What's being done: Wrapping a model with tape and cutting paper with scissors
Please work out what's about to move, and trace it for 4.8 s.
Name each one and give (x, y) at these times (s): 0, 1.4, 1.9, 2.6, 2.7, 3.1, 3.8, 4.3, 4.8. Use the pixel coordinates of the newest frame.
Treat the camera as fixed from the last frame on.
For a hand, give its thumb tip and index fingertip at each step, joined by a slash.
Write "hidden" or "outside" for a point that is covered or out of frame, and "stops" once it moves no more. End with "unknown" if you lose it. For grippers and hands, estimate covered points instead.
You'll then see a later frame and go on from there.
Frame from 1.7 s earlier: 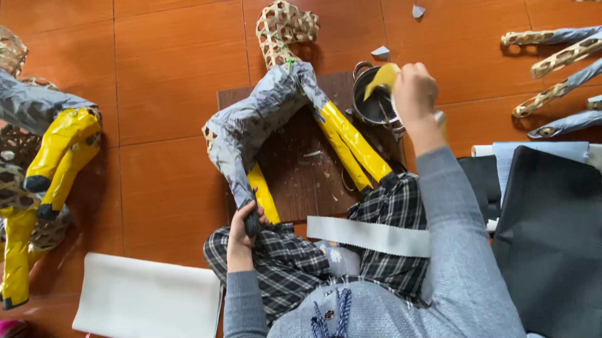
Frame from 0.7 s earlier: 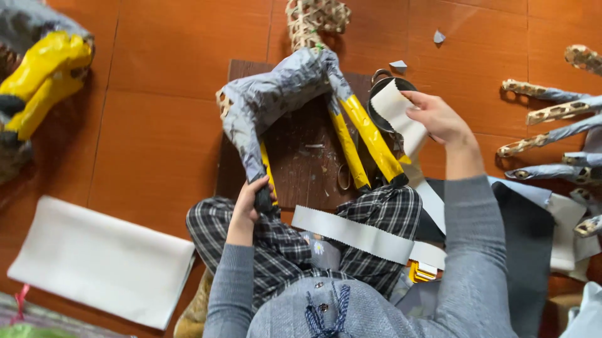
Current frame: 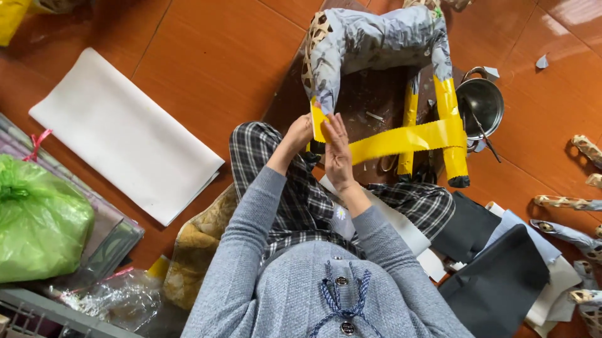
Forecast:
woven bamboo horse model with yellow legs: (376, 47) (383, 45) (382, 45) (389, 45) (390, 42) (388, 44) (381, 45) stops
long yellow paper strip with white back: (395, 141) (393, 136) (396, 137) (399, 123) (400, 122) (400, 123) (274, 88) (377, 105) (372, 114)
left hand: (322, 111)/(327, 118) (305, 122)/(308, 128) (324, 123)/(320, 123) (335, 123)/(332, 121) (322, 109)/(334, 118) (324, 108)/(332, 119) (253, 68)/(221, 47) (350, 109)/(350, 95) (339, 124)/(323, 113)
right hand: (327, 138)/(323, 121) (351, 122)/(345, 138) (348, 119)/(345, 131) (325, 116)/(340, 99) (321, 115)/(341, 103) (310, 118)/(336, 107) (314, 116)/(334, 107) (343, 110)/(344, 115) (403, 119)/(406, 118)

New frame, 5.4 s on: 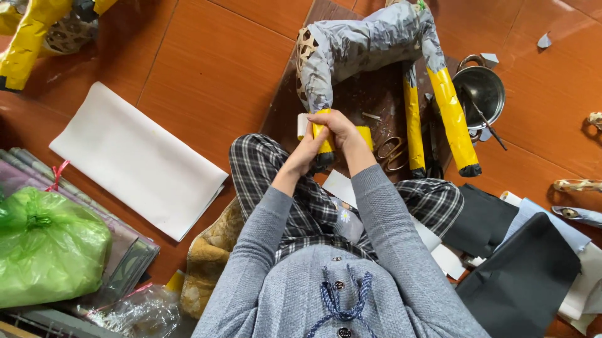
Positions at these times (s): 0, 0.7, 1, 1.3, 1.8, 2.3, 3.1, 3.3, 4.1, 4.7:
woven bamboo horse model with yellow legs: (367, 45) (369, 45) (367, 46) (364, 47) (362, 48) (363, 44) (366, 49) (362, 50) (362, 55) (360, 56)
long yellow paper strip with white back: (325, 131) (291, 49) (371, 100) (359, 107) (319, 126) (344, 80) (324, 104) (322, 115) (322, 123) (321, 120)
left hand: (329, 124)/(315, 114) (339, 63)/(320, 43) (333, 112)/(320, 88) (340, 120)/(309, 102) (332, 125)/(297, 100) (365, 88)/(363, 41) (342, 108)/(331, 109) (341, 109)/(332, 109) (290, 77)/(286, 72) (295, 81)/(297, 69)
right hand: (306, 119)/(312, 119) (316, 136)/(325, 110) (341, 106)/(340, 111) (343, 122)/(342, 133) (313, 93)/(310, 100) (324, 102)/(337, 99) (327, 104)/(330, 94) (302, 93)/(319, 103) (316, 81)/(316, 87) (322, 112)/(324, 105)

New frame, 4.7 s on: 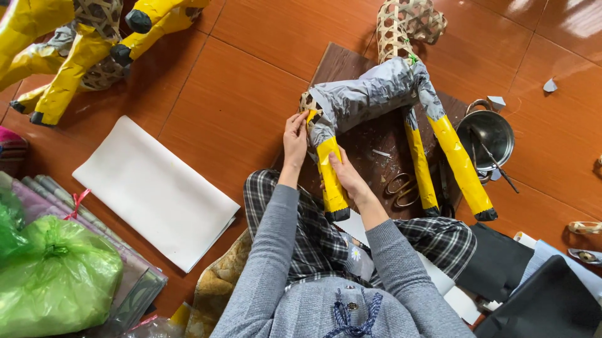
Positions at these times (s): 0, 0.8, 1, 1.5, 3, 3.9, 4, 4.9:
woven bamboo horse model with yellow legs: (365, 99) (368, 96) (371, 96) (370, 93) (263, 70) (242, 50) stops
long yellow paper strip with white back: (327, 155) (328, 154) (329, 153) (331, 155) (313, 125) (308, 121) stops
yellow paper strip with white back: (354, 227) (354, 227) (354, 227) (354, 227) (354, 227) (367, 233) (370, 233) (379, 256)
left hand: (304, 121)/(307, 110) (307, 112)/(308, 112) (306, 117)/(309, 114) (298, 120)/(292, 118) (229, 170)/(233, 144) (337, 206)/(354, 195) (332, 199)/(345, 192) (391, 256)/(389, 255)
right hand: (329, 151)/(330, 143) (332, 149)/(332, 144) (332, 149)/(332, 143) (327, 172)/(339, 154) (351, 171)/(333, 149) (389, 247)/(393, 235) (403, 252)/(407, 248) (387, 245)/(381, 241)

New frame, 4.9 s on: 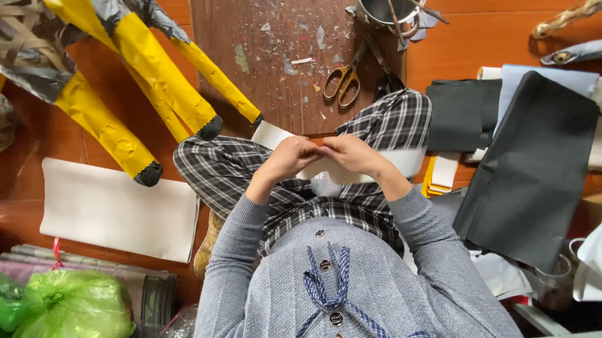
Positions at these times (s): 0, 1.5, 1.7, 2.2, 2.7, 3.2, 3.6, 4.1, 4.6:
yellow paper strip with white back: (334, 164) (285, 75) (285, 75) (283, 76) (277, 72) (278, 70) (276, 68) (276, 67) (269, 66)
pair of thin glue sticks: (409, 14) outside outside (383, 10) (340, 46) (259, 38) (266, 60) outside (268, 75)
left hand: (323, 157)/(321, 157) (288, 116)/(283, 112) (287, 116)/(281, 112) (280, 121)/(276, 119) (289, 119)/(280, 113) (289, 123)/(289, 115) (290, 117)/(289, 114) (286, 115)/(286, 111) (283, 110)/(279, 107)
right hand: (323, 149)/(318, 149) (394, 4)/outside (392, 19)/(412, 1) (383, 24)/(382, 13) (356, 73)/(358, 64) (287, 68)/(279, 49) (289, 95)/(282, 77) (275, 42)/(266, 12) (291, 102)/(284, 84)

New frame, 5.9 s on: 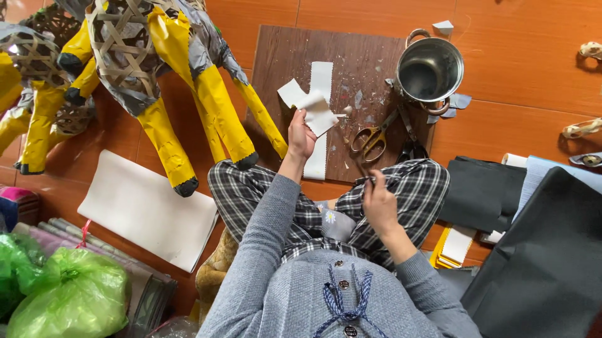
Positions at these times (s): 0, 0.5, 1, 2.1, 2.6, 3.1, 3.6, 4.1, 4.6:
woven bamboo horse model with yellow legs: (155, 56) (155, 56) (155, 56) (155, 56) (155, 56) (155, 56) (155, 56) (155, 56) (152, 36)
yellow paper strip with white back: (309, 106) (315, 100) (343, 88) (175, 93) (156, 85) (154, 86) (165, 86) (125, 83) (124, 83)
pair of thin glue sticks: (356, 155) (409, 124) (428, 103) stops
left hand: (303, 112)/(306, 106) (308, 98)/(312, 90) (337, 106)/(323, 86) (143, 139)/(151, 140) (107, 133)/(112, 136) (116, 93)/(121, 102) (129, 84)/(136, 88) (115, 85)/(106, 84) (87, 85)/(93, 82)
right hand: (363, 184)/(366, 171) (399, 154)/(404, 143) (390, 118)/(371, 112) (155, 78)/(172, 78) (162, 70)/(154, 62) (150, 88)/(159, 89) (169, 93)/(185, 101) (101, 79)/(120, 92) (127, 82)/(109, 65)

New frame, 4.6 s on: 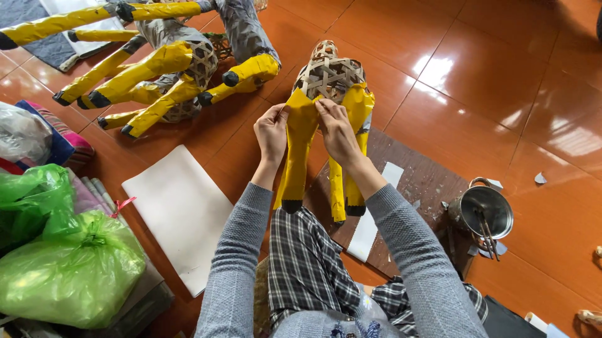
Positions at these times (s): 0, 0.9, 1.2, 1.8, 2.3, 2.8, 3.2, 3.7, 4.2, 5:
woven bamboo horse model with yellow legs: (331, 96) (336, 94) (334, 95) (331, 98) (313, 101) stops
yellow paper strip with white back: (301, 115) (305, 118) (303, 120) (302, 123) (290, 119) stops
yellow paper strip with white back: (369, 223) (369, 223) (369, 223) (369, 223) (369, 223) (383, 206) (379, 204) stops
pair of thin glue sticks: (487, 235) (487, 235) (487, 235) (487, 235) (487, 235) (493, 221) (483, 229) (421, 244) (386, 170) (396, 177)
left hand: (290, 106)/(293, 106) (293, 99)/(293, 99) (294, 101)/(296, 97) (287, 93)/(293, 95) (321, 232)/(321, 234) (362, 251)/(352, 234) (358, 247)/(350, 231) (357, 246)/(350, 230) (362, 250)/(361, 243) (360, 248)/(359, 237)
right hand: (319, 117)/(315, 102) (300, 93)/(319, 105) (301, 88)/(317, 104) (308, 98)/(318, 112) (370, 223)/(370, 224) (476, 244)/(493, 230) (480, 238)/(477, 240) (423, 254)/(422, 243) (390, 203)/(392, 185) (390, 211)/(398, 193)

